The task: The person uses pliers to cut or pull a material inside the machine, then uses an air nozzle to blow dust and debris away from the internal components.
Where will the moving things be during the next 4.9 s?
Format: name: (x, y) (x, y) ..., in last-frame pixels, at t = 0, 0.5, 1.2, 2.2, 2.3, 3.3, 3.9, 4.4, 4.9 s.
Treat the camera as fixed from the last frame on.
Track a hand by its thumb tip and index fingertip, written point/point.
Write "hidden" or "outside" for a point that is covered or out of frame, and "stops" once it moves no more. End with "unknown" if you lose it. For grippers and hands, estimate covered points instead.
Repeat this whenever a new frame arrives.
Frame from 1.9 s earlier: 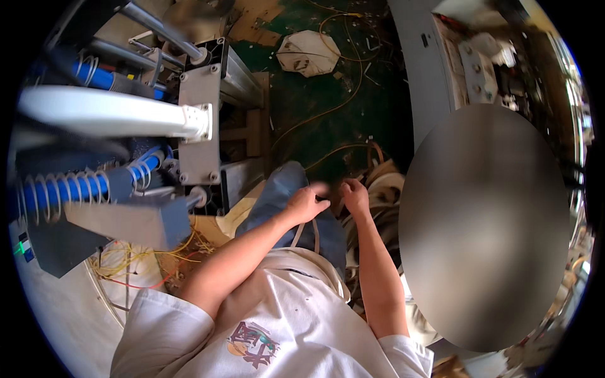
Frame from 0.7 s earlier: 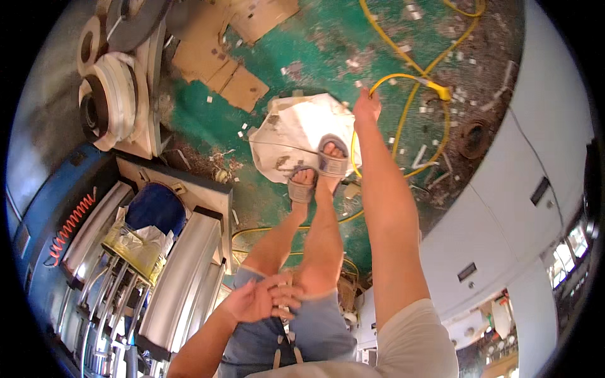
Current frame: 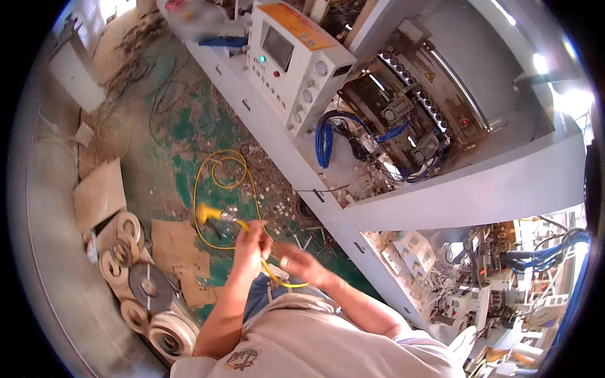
yellow air blow gun: (208, 214) (411, 108) (429, 112) (424, 102) (423, 100) (430, 99) (435, 105) (431, 109) (429, 105)
yellow air hose: (268, 269) (358, 149) (371, 128) (380, 137) (380, 135) (380, 137) (363, 141) (367, 143) (374, 131)
left hand: (257, 223)/(264, 223) (335, 202)/(329, 197) (255, 155)/(257, 155) (290, 132)/(296, 130) (290, 132)/(296, 130) (294, 134)/(297, 132) (288, 135)/(291, 129) (296, 131)/(300, 126) (308, 131)/(312, 128)
right hand: (284, 261)/(279, 244) (390, 126)/(394, 122) (430, 125)/(426, 125) (424, 121)/(422, 122) (424, 119)/(422, 121) (430, 119)/(427, 123) (437, 127)/(436, 133) (436, 130)/(436, 135) (432, 126)/(437, 134)

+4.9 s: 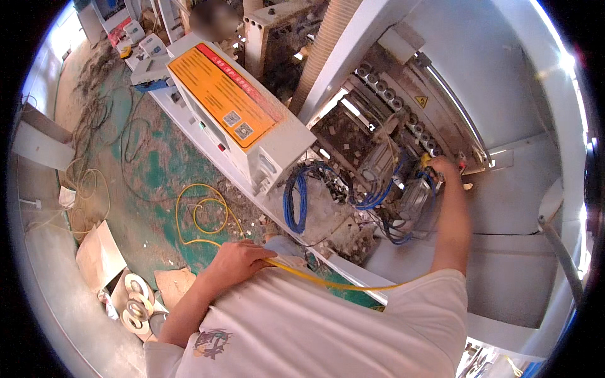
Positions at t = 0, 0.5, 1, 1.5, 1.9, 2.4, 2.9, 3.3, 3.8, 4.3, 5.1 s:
yellow air blow gun: (426, 161) (436, 163) (439, 171) (436, 173) (433, 172) (448, 164) (473, 173) (464, 168) (437, 158) (420, 165) (388, 118)
yellow air hose: (340, 286) (340, 297) (343, 298) (340, 300) (341, 298) (356, 295) (358, 293) (352, 291) (342, 298) (350, 291) (345, 300)
left hand: (269, 265)/(273, 254) (282, 278)/(285, 266) (264, 279)/(267, 268) (265, 279)/(266, 269) (273, 276)/(274, 267) (275, 274)/(275, 265) (269, 279)/(271, 271) (263, 283)/(265, 275) (261, 280)/(263, 272) (270, 277)/(271, 270) (254, 287)/(256, 275)
right hand: (427, 162)/(433, 169) (436, 166)/(441, 174) (440, 178)/(446, 173) (438, 180)/(442, 173) (435, 179)/(439, 176) (441, 173)/(446, 170) (463, 181)/(467, 178) (461, 177)/(466, 178) (433, 164)/(433, 169) (430, 168)/(428, 173) (381, 126)/(383, 131)

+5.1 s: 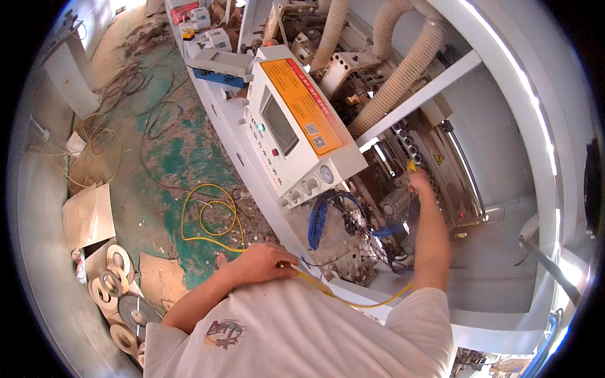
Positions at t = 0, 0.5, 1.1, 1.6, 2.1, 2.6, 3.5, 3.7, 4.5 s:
yellow air blow gun: (412, 166) (422, 157) (440, 213) (437, 216) (496, 214) (433, 139) (455, 66) (428, 121) (364, 107)
yellow air hose: (359, 305) (358, 307) (348, 319) (341, 307) (291, 314) (237, 315) (247, 289) (255, 308) (262, 272)
left hand: (293, 274)/(295, 264) (288, 272)/(291, 262) (286, 274)/(290, 262) (287, 243)/(295, 229) (226, 246)/(234, 235) (172, 254)/(182, 246) (171, 238)/(179, 226) (175, 241)/(183, 230) (172, 213)/(178, 202)
right hand: (406, 172)/(406, 176) (415, 163)/(415, 167) (450, 213)/(448, 219) (439, 218)/(437, 225) (482, 215)/(480, 218) (450, 152)/(457, 150) (450, 80)/(459, 82) (419, 122)/(425, 127) (363, 113)/(371, 115)

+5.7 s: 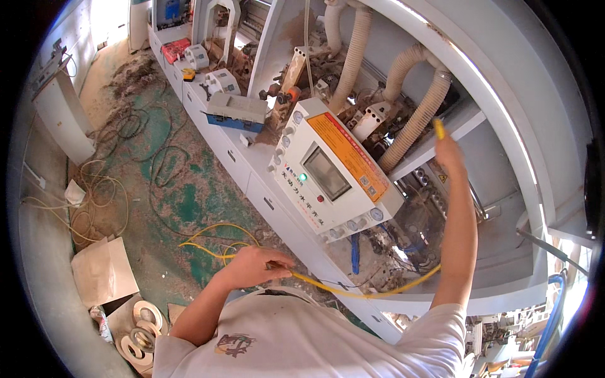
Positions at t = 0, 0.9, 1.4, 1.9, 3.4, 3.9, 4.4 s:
yellow air blow gun: (440, 129) (394, 155) (398, 163) (393, 132) (293, 142) (314, 144) (308, 142)
yellow air hose: (364, 296) (348, 299) (351, 302) (328, 271) (210, 196) (217, 177) (218, 167)
left hand: (287, 274)/(288, 263) (270, 273)/(271, 261) (255, 270)/(254, 259) (213, 249)/(213, 241) (147, 195)/(149, 193) (151, 201)/(147, 202) (156, 192)/(154, 195)
right hand: (435, 136)/(437, 136) (393, 156)/(397, 156) (406, 166)/(407, 167) (395, 139)/(395, 142) (290, 139)/(288, 148) (300, 152)/(307, 151) (296, 145)/(301, 149)

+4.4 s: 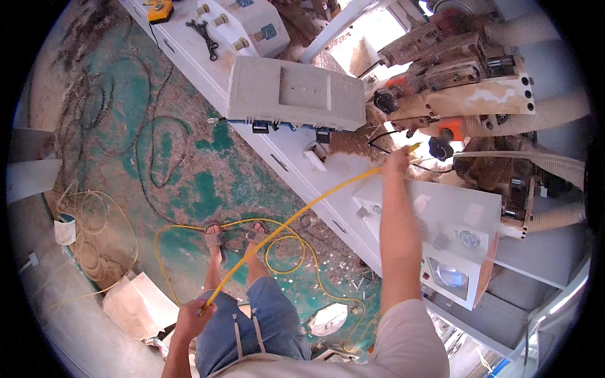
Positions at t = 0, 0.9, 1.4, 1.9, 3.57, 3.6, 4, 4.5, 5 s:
yellow air blow gun: (411, 149) (388, 214) (363, 148) (360, 210) hidden hidden hidden hidden hidden
yellow air hose: (288, 222) (273, 310) (250, 295) (260, 328) (417, 326) (417, 326) (421, 323) (427, 316) (431, 318)
left hand: (214, 310)/(210, 309) (194, 319)/(192, 310) (186, 317)/(177, 308) (186, 311)/(185, 299) (393, 348)/(390, 340) (393, 348)/(391, 340) (396, 347)/(394, 340) (395, 343)/(393, 337) (401, 343)/(397, 337)
right hand: (393, 149)/(397, 152) (370, 226)/(366, 218) (343, 154)/(349, 153) (358, 235)/(356, 220) (444, 231)/(443, 227) stops

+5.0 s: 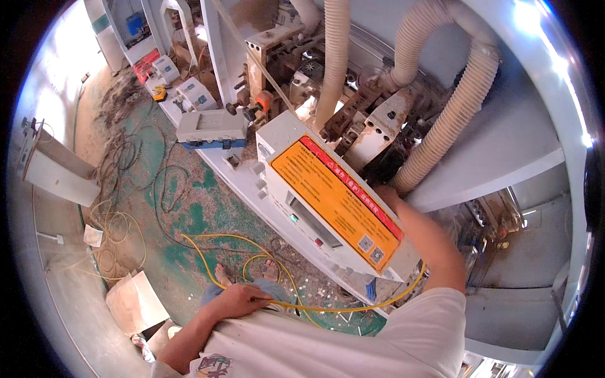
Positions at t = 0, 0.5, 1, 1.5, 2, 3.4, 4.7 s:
yellow air blow gun: hidden hidden (426, 162) (510, 161) (495, 176) (490, 289) (481, 256)
yellow air hose: (354, 309) (352, 310) (329, 334) (267, 374) outside outside (343, 369)
left hand: (267, 304)/(269, 299) (264, 305)/(267, 300) (243, 306)/(250, 300) (206, 319)/(212, 315) (200, 333)/(206, 330) (261, 344)/(267, 338) (277, 346)/(283, 340)
right hand: (369, 206)/(373, 205) (380, 203)/(384, 203) (422, 179)/(430, 191) (495, 193)/(503, 199) (485, 208)/(489, 213) (472, 286)/(472, 289) (483, 260)/(481, 273)

